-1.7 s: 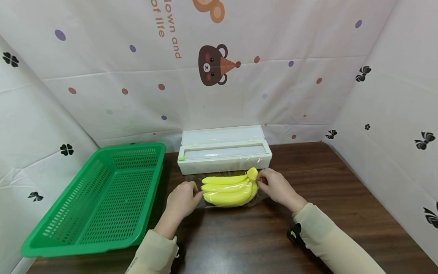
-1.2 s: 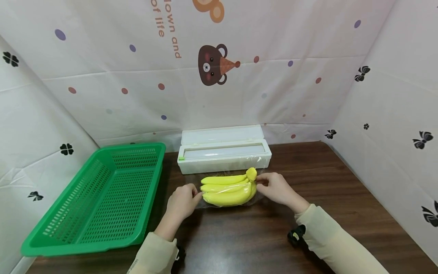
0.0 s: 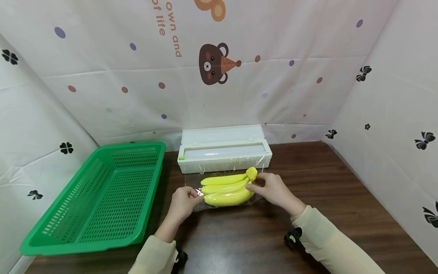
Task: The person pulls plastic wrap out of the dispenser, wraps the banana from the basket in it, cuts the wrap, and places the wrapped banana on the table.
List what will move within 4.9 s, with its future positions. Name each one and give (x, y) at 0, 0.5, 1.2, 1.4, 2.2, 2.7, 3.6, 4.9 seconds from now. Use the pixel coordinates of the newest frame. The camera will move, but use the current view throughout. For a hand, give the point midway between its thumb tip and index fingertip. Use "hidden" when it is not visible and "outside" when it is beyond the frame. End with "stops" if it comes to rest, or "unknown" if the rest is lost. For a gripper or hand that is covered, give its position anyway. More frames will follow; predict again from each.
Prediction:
left hand: (201, 201) (206, 196) (200, 191) (205, 192) (227, 204) (233, 206) (232, 194) (229, 190)

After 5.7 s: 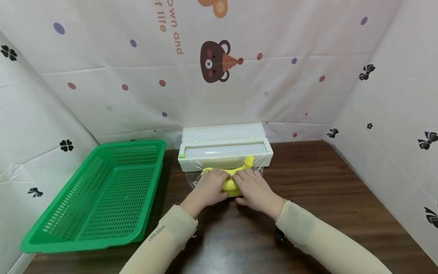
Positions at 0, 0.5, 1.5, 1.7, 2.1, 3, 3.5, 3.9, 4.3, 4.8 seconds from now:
yellow banana bunch: (229, 180) (229, 179) (228, 178) (228, 179) (230, 182) (232, 188) (234, 191) (235, 193) (235, 197) (235, 199)
clear plastic wrap sheet: (227, 175) (227, 174) (227, 173) (227, 173) (228, 176) (230, 179) (230, 181) (230, 182) (231, 185) (231, 185)
left hand: (229, 187) (226, 188) (227, 186) (226, 186) (227, 189) (229, 197) (230, 200) (231, 202) stops
right hand: (235, 191) (235, 189) (238, 183) (237, 184) (240, 188) (241, 196) (243, 200) (244, 201) stops

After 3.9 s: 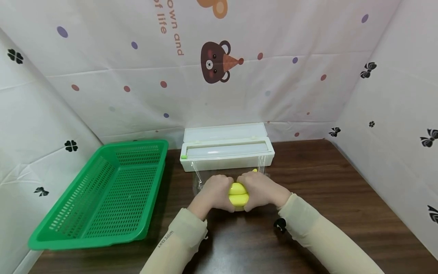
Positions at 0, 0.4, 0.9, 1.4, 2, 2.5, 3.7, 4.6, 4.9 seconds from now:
yellow banana bunch: (236, 193) (236, 196) (236, 198) (235, 194) (235, 189) (234, 186) (230, 180) (233, 177) (232, 178)
left hand: (232, 201) (233, 204) (232, 204) (232, 199) (232, 193) (231, 190) (228, 178) stops
right hand: (245, 201) (245, 203) (247, 203) (245, 200) (243, 195) (239, 187) (234, 180) (239, 177) (239, 178)

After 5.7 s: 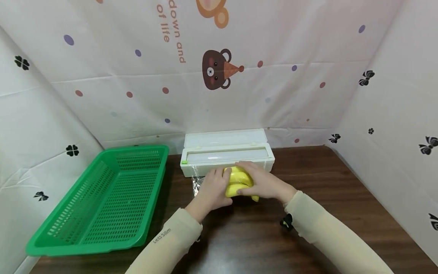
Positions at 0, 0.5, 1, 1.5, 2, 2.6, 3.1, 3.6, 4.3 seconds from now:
yellow banana bunch: (232, 183) (232, 182) (231, 183) (231, 185) (233, 191) (233, 197) stops
clear plastic wrap sheet: (231, 180) (230, 179) (230, 179) (230, 180) (231, 184) (232, 188) stops
left hand: (231, 185) (231, 180) (231, 185) (231, 188) (231, 196) (231, 203) (231, 207) (231, 207) (233, 197)
right hand: (237, 179) (236, 181) (236, 183) (237, 187) (240, 192) (241, 200) (242, 204) (242, 205) (240, 201)

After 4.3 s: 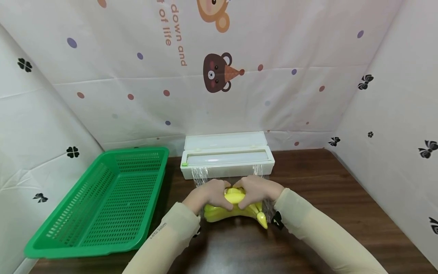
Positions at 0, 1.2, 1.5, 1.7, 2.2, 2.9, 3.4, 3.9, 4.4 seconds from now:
yellow banana bunch: (234, 203) (232, 198) stops
left hand: (233, 199) (230, 199) (230, 192) (229, 191) (230, 190) (229, 185) (226, 181) (221, 176) (214, 171)
right hand: (240, 203) (235, 199) (235, 190) (234, 189) (234, 189) (235, 186) (238, 180) (245, 175) (253, 172)

